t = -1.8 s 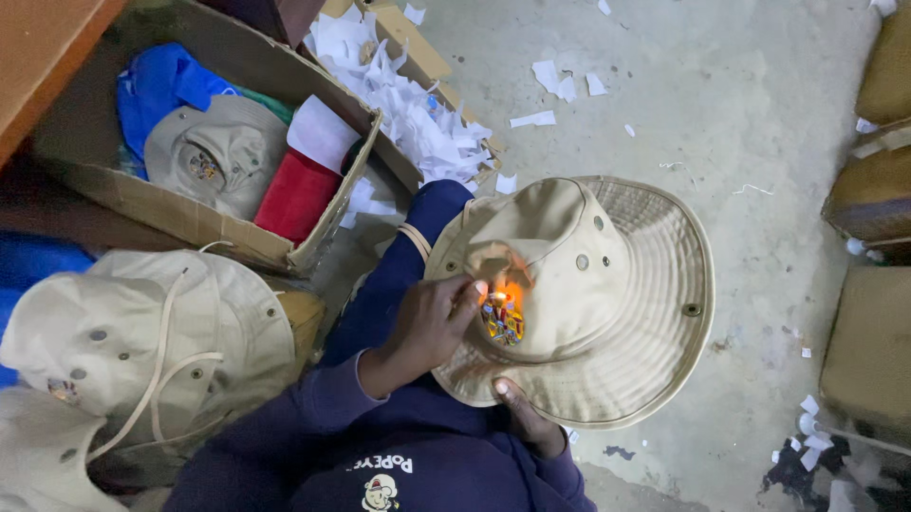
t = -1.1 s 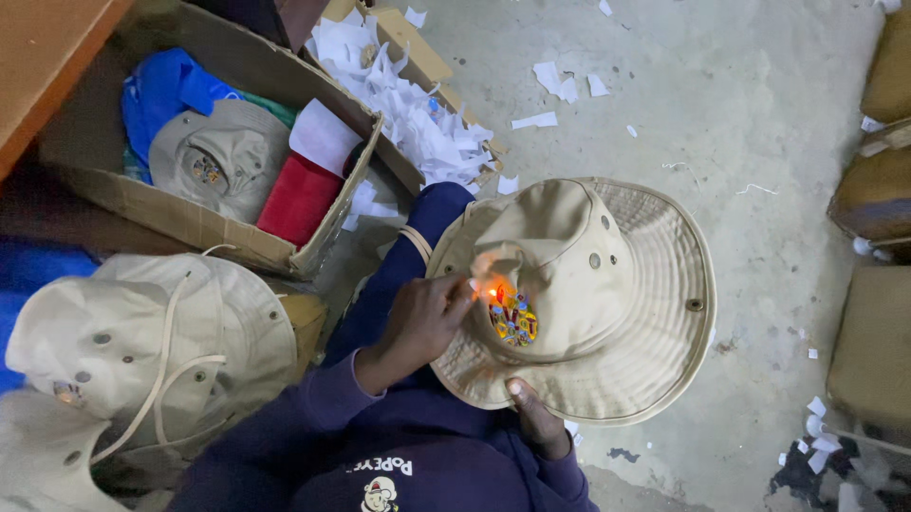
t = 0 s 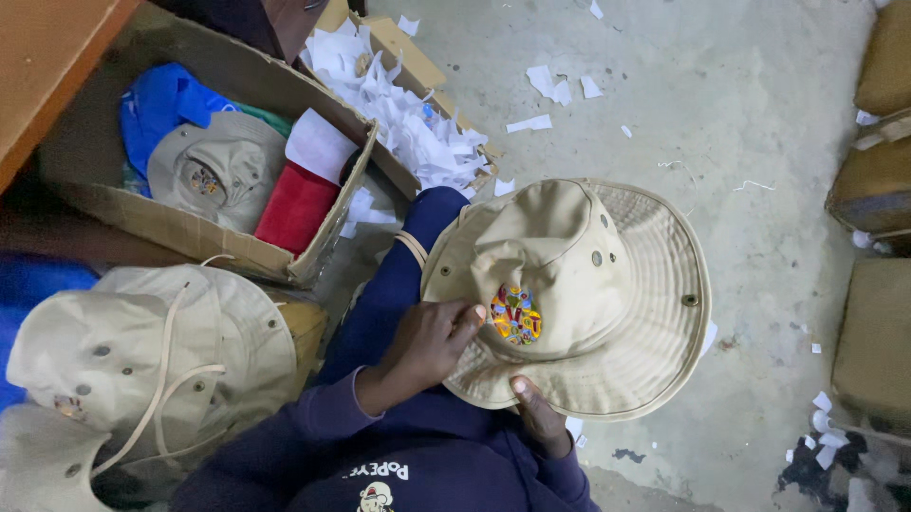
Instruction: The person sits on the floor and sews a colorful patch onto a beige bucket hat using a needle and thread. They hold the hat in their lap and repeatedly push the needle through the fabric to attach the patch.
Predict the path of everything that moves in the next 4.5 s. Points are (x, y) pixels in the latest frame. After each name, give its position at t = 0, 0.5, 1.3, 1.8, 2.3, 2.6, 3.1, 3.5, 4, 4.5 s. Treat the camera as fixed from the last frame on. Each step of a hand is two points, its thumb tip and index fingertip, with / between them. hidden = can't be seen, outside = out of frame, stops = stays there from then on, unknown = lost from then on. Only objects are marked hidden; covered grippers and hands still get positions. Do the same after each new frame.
beige bucket hat with colorful patch: (565, 296) (566, 295) (511, 297) (483, 276) (486, 273) (411, 66) (325, 296) (19, 385) (188, 363) (153, 367)
purple lighter: (477, 313) (486, 323) (531, 332) (529, 264) (447, 238) (270, 175) (283, 246) outside (222, 320) (145, 281)
left hand: (484, 319)/(470, 339) (493, 329)/(477, 350) (534, 357)/(529, 363) (545, 290)/(566, 299) (459, 259)/(446, 240) (273, 156)/(257, 151) (257, 283)/(270, 257) outside (211, 340)/(211, 348) (169, 334)/(133, 342)
right hand: (518, 389)/(499, 361) (521, 386)/(503, 351) (522, 389)/(535, 408) (479, 376)/(502, 396) (495, 345)/(492, 307) (480, 356)/(459, 334) (495, 339)/(462, 345) (486, 344)/(463, 343) (476, 351)/(457, 345) (474, 358)/(457, 359)

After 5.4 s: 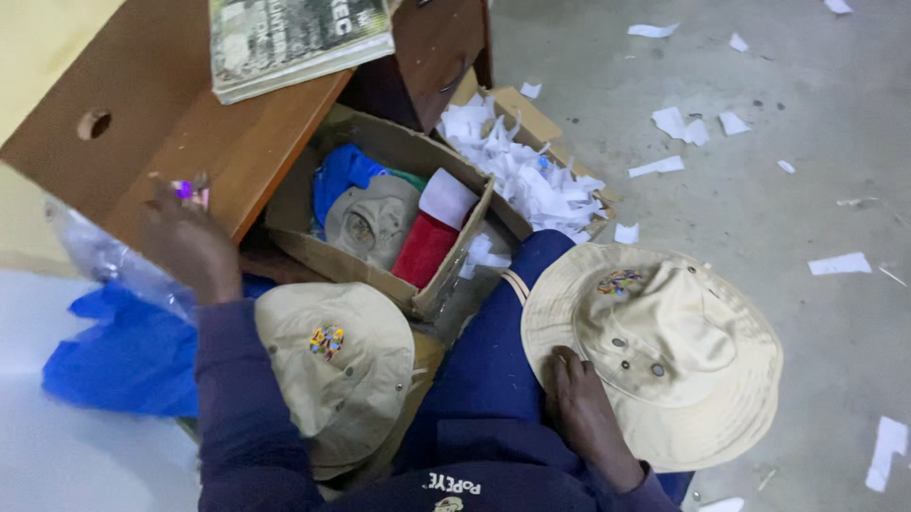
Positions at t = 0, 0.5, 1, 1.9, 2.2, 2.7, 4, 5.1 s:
beige bucket hat with colorful patch: (652, 353) (648, 339) (615, 328) (649, 251) (672, 306) (632, 338) (631, 335) (645, 336)
pink thread snips: (202, 193) hidden hidden (576, 310) (674, 378) (639, 306) (569, 290) (601, 309)
right hand: (553, 402)/(549, 365) (566, 404)/(557, 386) (584, 433)/(569, 420) (612, 390)/(607, 387) (627, 439)/(636, 388) (673, 418)/(645, 368) (653, 425)/(629, 366) (688, 419)/(643, 370)

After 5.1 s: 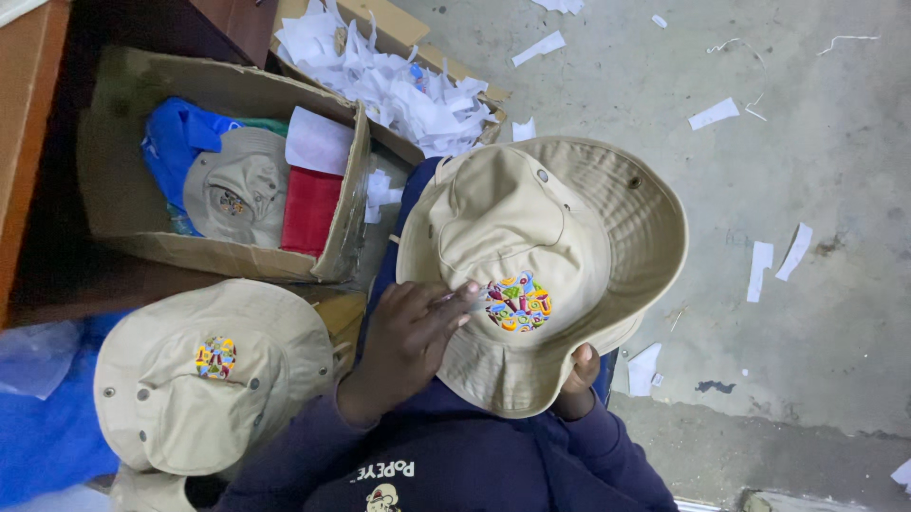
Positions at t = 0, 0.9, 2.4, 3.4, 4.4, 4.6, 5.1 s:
right hand: (595, 340)/(545, 304) (588, 349)/(534, 292) (577, 350)/(540, 289) (569, 363)/(535, 285) (569, 350)/(518, 285) (562, 333)/(517, 275) (576, 350)/(529, 287)

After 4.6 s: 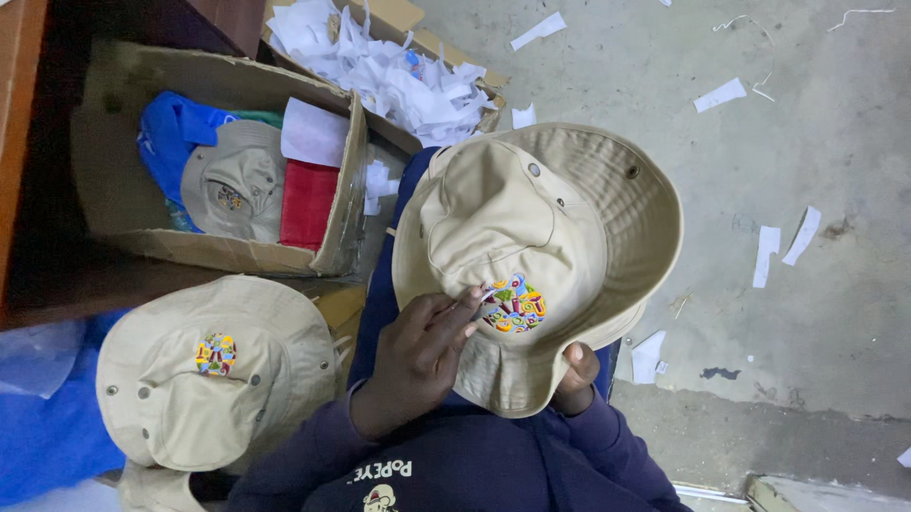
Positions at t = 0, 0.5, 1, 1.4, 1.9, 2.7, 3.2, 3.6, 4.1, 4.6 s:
left hand: (466, 333)/(477, 301) (471, 336)/(480, 302) (466, 332)/(486, 314) (470, 332)/(492, 313) (462, 321)/(495, 307) (476, 329)/(493, 303) (476, 330)/(492, 307) (476, 328)/(495, 306) (465, 330)/(492, 302) (464, 332)/(479, 307)
right hand: (562, 329)/(515, 271) (576, 348)/(527, 283) (580, 357)/(533, 288) (575, 359)/(533, 288) (575, 357)/(538, 282) (574, 353)/(533, 283) (571, 354)/(532, 284) (570, 354)/(533, 279) (578, 345)/(526, 296) (574, 354)/(526, 288)

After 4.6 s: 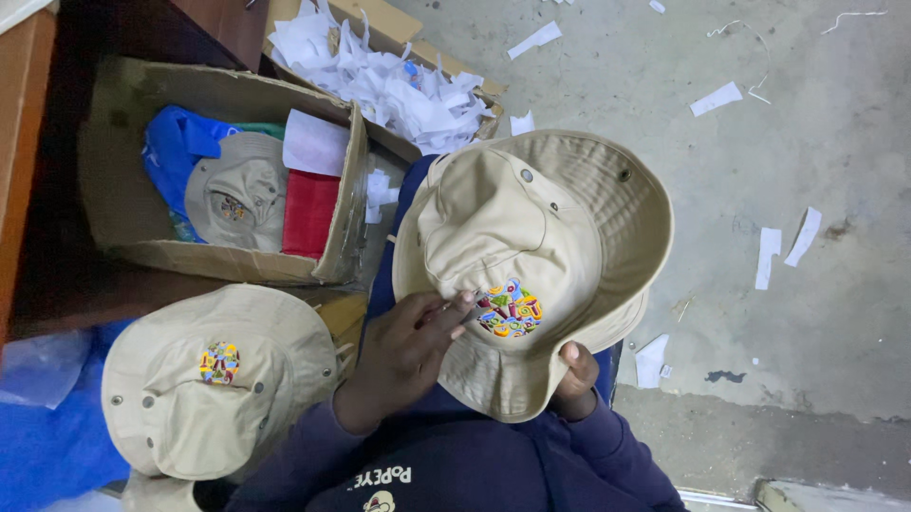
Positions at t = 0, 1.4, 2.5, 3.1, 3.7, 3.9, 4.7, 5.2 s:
pink thread snips: (455, 304) (459, 307) (461, 305) (460, 302) (459, 301) (457, 301) (462, 301) (482, 318)
left hand: (463, 333)/(477, 309) (461, 324)/(477, 313) (462, 321)/(487, 307) (472, 332)/(484, 307) (465, 329)/(479, 310) (461, 329)/(478, 308) (469, 325)/(483, 315) (484, 346)/(492, 317)
right hand: (572, 354)/(523, 290) (576, 350)/(527, 294) (572, 355)/(523, 288) (564, 355)/(525, 277) (568, 326)/(541, 274) (568, 323)/(541, 271) (566, 354)/(530, 279) (562, 354)/(530, 305)

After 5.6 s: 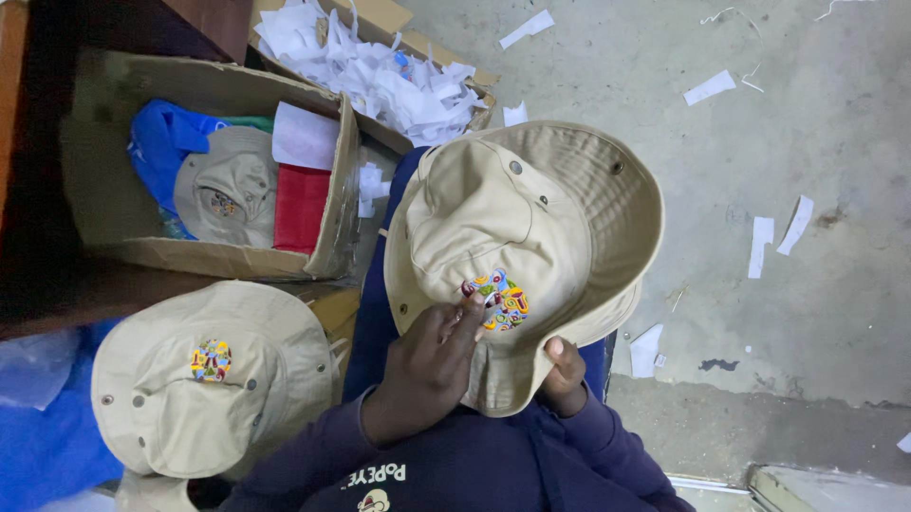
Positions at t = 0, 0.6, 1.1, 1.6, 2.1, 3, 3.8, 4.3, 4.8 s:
pink thread snips: (474, 307) (466, 306) (461, 305) (463, 306) (475, 300) (467, 303) (472, 302) (465, 311) (439, 308)
left hand: (471, 342)/(480, 313) (475, 327)/(482, 305) (477, 319)/(481, 299) (471, 324)/(488, 301) (484, 333)/(494, 302) (470, 338)/(486, 304) (467, 324)/(493, 302) (478, 329)/(480, 285) (444, 316)/(451, 313)
right hand: (553, 350)/(526, 305) (539, 352)/(515, 309) (544, 333)/(522, 300) (537, 334)/(517, 299) (543, 338)/(523, 301) (545, 350)/(527, 296) (529, 348)/(514, 309) (537, 352)/(525, 348) (557, 337)/(528, 288)

